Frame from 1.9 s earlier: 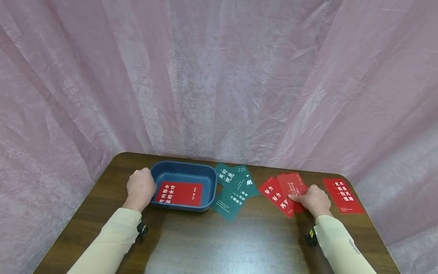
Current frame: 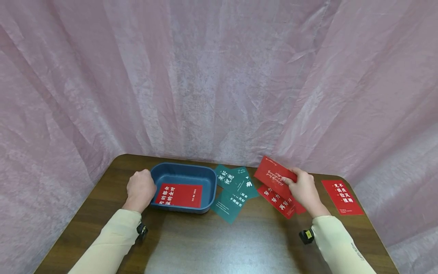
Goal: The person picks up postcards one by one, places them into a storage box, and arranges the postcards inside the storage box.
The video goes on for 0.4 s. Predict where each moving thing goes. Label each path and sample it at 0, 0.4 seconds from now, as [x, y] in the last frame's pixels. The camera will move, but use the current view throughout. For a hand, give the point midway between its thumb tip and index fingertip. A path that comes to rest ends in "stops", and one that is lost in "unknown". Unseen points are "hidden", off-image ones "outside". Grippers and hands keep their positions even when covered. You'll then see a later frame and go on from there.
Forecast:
red postcard with cursive script: [276, 177] [261, 170]
right hand: [281, 174] [266, 165]

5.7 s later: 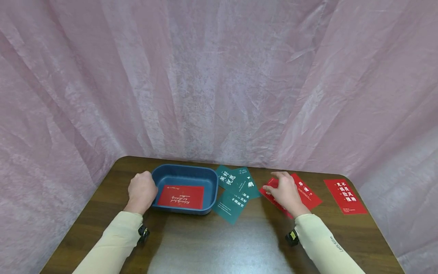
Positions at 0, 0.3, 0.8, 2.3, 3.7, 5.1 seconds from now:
red postcard with three bold lines (努力 努力 再努力): [272, 195] [272, 195] [281, 198] [280, 197] [280, 196] [274, 185]
right hand: [265, 180] [278, 189] [287, 196] [287, 199] [287, 193] [280, 179]

